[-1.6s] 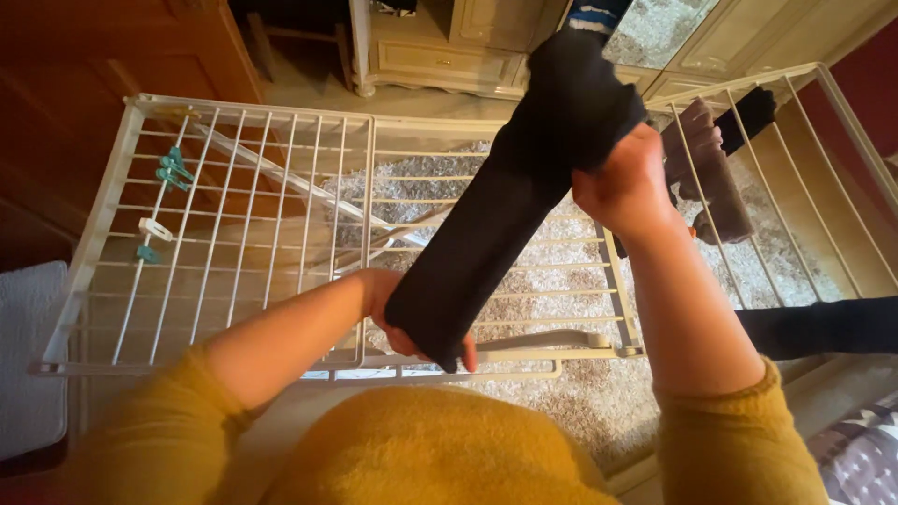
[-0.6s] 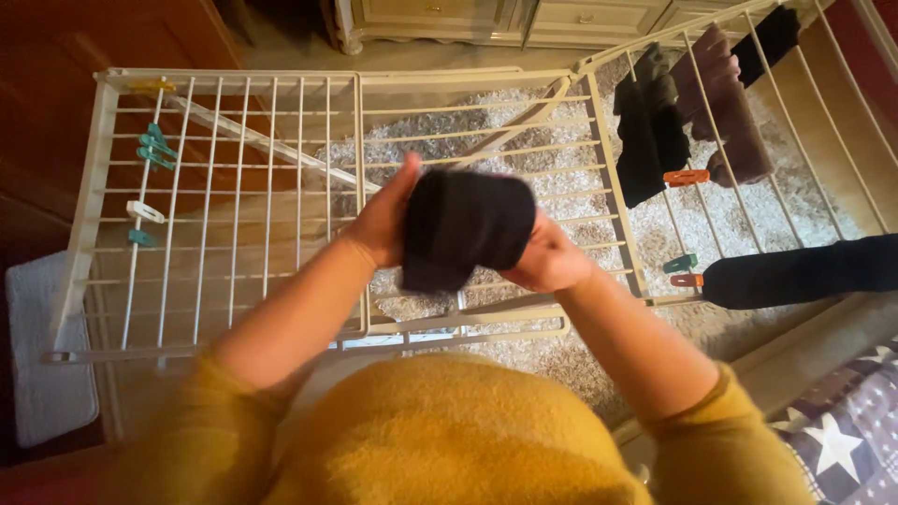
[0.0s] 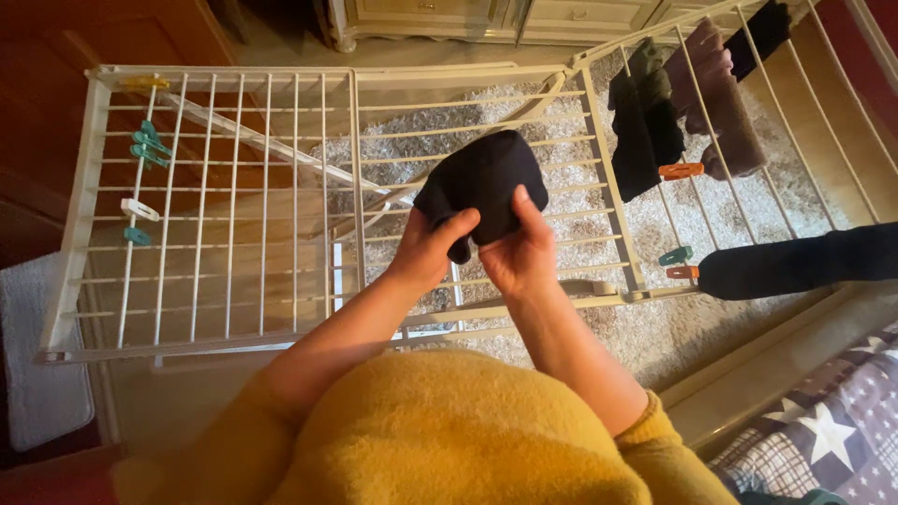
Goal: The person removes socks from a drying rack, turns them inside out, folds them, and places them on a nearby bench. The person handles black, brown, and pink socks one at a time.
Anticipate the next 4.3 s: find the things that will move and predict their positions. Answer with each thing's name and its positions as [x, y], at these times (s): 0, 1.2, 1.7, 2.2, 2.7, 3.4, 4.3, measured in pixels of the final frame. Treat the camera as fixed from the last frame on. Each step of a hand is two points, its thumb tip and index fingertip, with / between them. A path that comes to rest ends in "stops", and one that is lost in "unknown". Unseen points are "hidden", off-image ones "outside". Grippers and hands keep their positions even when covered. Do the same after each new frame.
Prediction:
pair of black socks: [481, 187] [488, 201] [500, 212] [500, 214] [488, 209] [504, 202] [472, 236]
left hand: [478, 202]/[474, 189] [482, 220]/[455, 209] [472, 213]/[466, 187] [446, 214]/[438, 176] [416, 185]/[415, 170] [476, 194]/[479, 196] [494, 181]/[492, 182]
right hand: [517, 181]/[499, 177] [489, 232]/[509, 186] [483, 216]/[507, 199] [490, 226]/[518, 200] [535, 212]/[540, 196] [476, 218]/[520, 191] [488, 246]/[478, 233]

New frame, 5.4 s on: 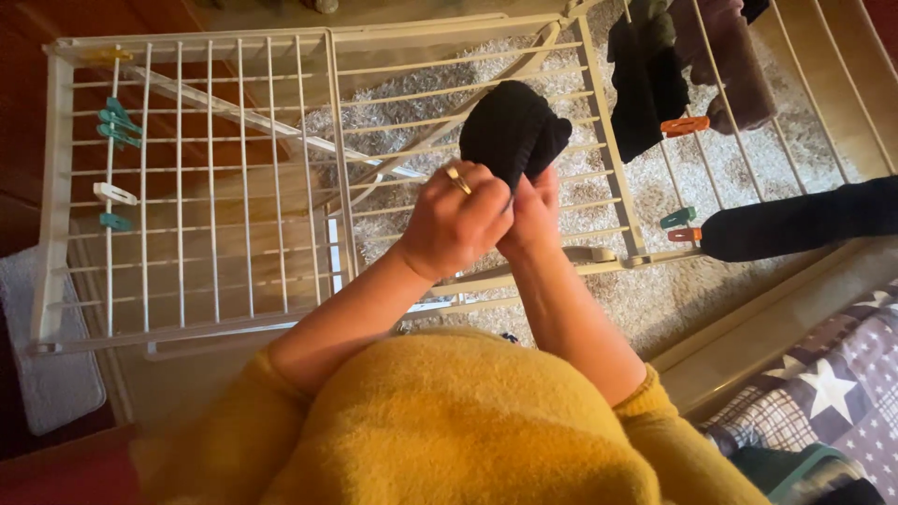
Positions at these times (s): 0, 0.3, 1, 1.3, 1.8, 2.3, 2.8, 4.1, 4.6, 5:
pair of black socks: [512, 130] [522, 126] [500, 143] [482, 146] [465, 158] [475, 160] [513, 193] [587, 232] [732, 302] [870, 417]
left hand: [511, 200]/[497, 201] [507, 209]/[497, 212] [477, 161]/[473, 161] [501, 207]/[497, 213] [475, 156]/[459, 143] [480, 159]/[448, 127] [499, 195]/[500, 175] [613, 198]/[587, 194] [752, 285]/[720, 264] [835, 330]/[800, 321]
right hand: [510, 161]/[516, 148] [518, 154]/[537, 134] [483, 185]/[499, 157] [491, 184]/[488, 170] [480, 169]/[510, 157] [513, 150]/[493, 184] [542, 166]/[499, 164] [606, 209]/[578, 233] [705, 311]/[731, 297] [855, 430]/[884, 427]

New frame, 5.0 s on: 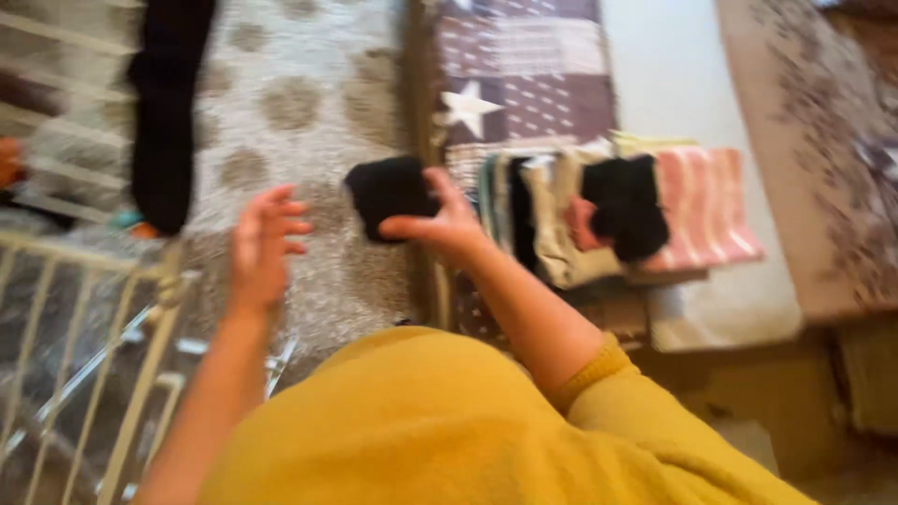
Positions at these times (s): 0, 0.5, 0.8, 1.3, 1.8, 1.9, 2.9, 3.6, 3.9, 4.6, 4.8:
pair of black socks: [391, 195] [601, 167] [726, 165] [707, 190] hidden hidden hidden hidden hidden hidden hidden
black sock: hidden hidden hidden hidden outside outside outside outside [45, 137] [221, 140] [149, 100]
left hand: [264, 206]/[286, 194] [327, 222]/[329, 219] [307, 242]/[304, 233] [288, 223]/[282, 215] [161, 171]/[134, 174] [148, 169]/[126, 170] outside outside outside [252, 279]/[239, 258] [89, 248]/[66, 236]
right hand: [380, 230]/[418, 175] [602, 181]/[621, 172] [723, 174]/[734, 181] [686, 182]/[732, 195] [358, 142]/[360, 115] [255, 50]/[273, 37] outside [167, 35]/[169, 27] [274, 55]/[283, 47] [200, 11]/[229, 5] outside

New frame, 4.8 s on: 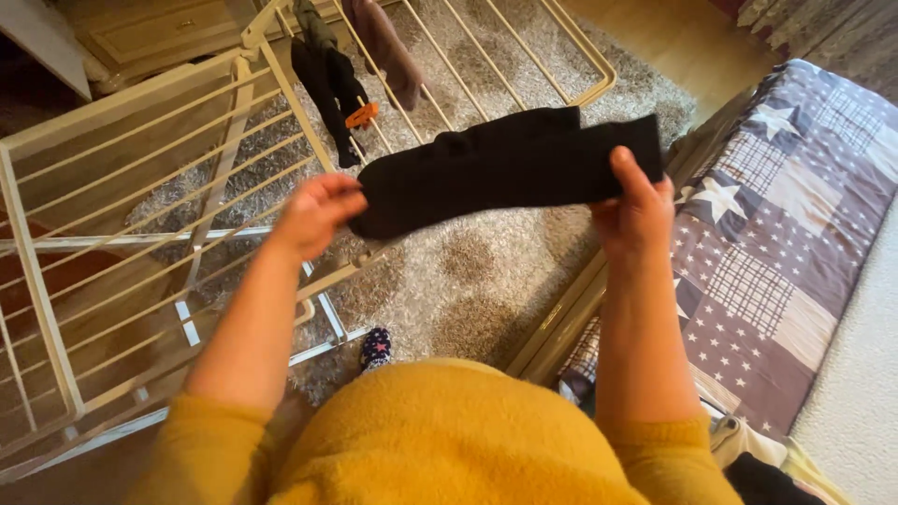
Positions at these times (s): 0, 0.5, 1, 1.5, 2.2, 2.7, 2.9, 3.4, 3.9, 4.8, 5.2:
black sock: [474, 139] [471, 153] [410, 126] [215, 184] outside outside outside outside outside outside outside
black sock: [505, 178] [473, 160] [411, 127] [225, 183] outside outside outside outside outside outside outside
left hand: [370, 206]/[366, 188] [383, 183]/[374, 184] [226, 129]/[215, 138] [23, 162]/[7, 149] [74, 257]/[45, 223] [3, 299]/outside outside [114, 272]/[70, 227] [115, 303]/[141, 283] outside [15, 262]/[24, 255]
right hand: [607, 140]/[620, 151] [540, 132]/[558, 135] [603, 108]/[609, 117] [447, 169]/[461, 127] [91, 191]/[63, 249] outside outside outside outside [65, 288]/[120, 267] outside/[12, 389]

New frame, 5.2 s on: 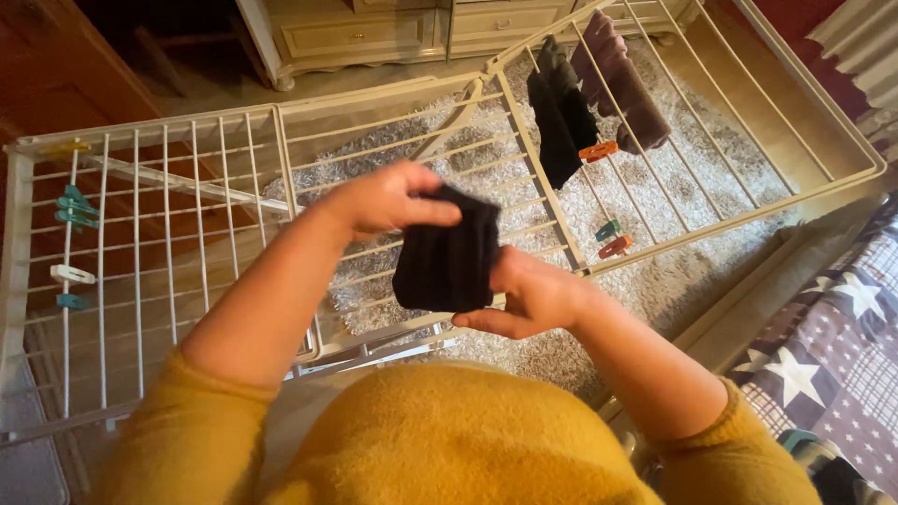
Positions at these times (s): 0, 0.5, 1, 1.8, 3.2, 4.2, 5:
black sock: [449, 254] [504, 204] [524, 242] [481, 275] [499, 211] [495, 223] [500, 220]
black sock: [449, 254] [504, 204] [524, 242] [481, 275] [499, 211] [495, 223] [500, 220]
left hand: [460, 217]/[452, 213] [484, 205]/[468, 195] [500, 226]/[490, 212] [472, 233]/[473, 227] [473, 225]/[469, 207] [496, 205]/[473, 185] [490, 240]/[474, 208]
right hand: [455, 326]/[487, 318] [525, 253]/[530, 206] [504, 264]/[514, 221] [492, 296]/[495, 254] [470, 217]/[500, 208] [520, 214]/[521, 201] [513, 229]/[535, 193]

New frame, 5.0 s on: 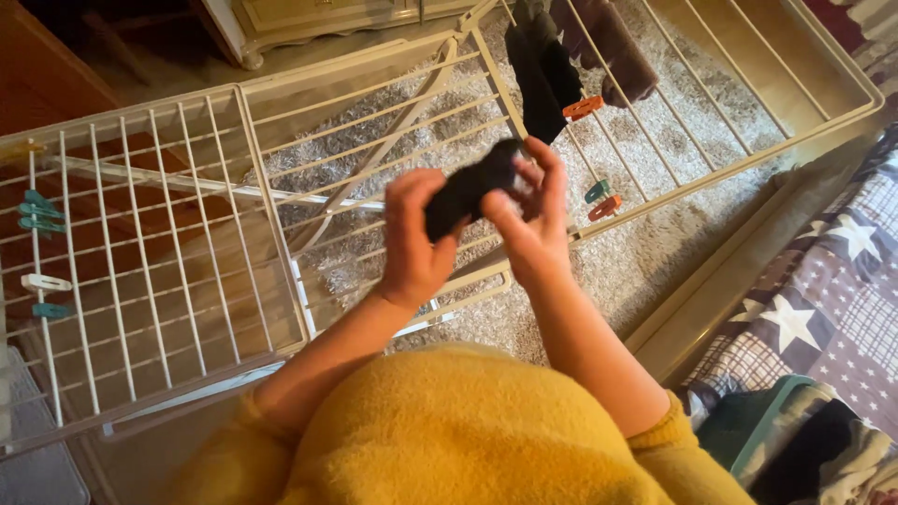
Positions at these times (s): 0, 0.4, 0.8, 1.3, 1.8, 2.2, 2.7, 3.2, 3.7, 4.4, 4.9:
black sock: [473, 188] [505, 204] [511, 221] [492, 246] [510, 240] [502, 240] [492, 261] [533, 242] [693, 264] outside outside
black sock: [473, 188] [505, 204] [511, 221] [492, 246] [510, 240] [502, 240] [492, 261] [533, 242] [693, 264] outside outside
left hand: [464, 211]/[443, 178] [478, 206]/[489, 175] [519, 213]/[502, 200] [518, 175]/[510, 179] [504, 211]/[497, 187] [481, 167]/[480, 177] [521, 219]/[483, 220] [541, 214]/[510, 206] [671, 237]/[655, 247] outside [867, 415]/[844, 386]
right hand: [487, 197]/[509, 156] [483, 244]/[493, 213] [476, 263]/[487, 232] [458, 263]/[470, 248] [487, 248]/[493, 235] [487, 254]/[493, 248] [475, 263]/[492, 238] [561, 206]/[556, 219] [774, 278]/[729, 271] outside outside

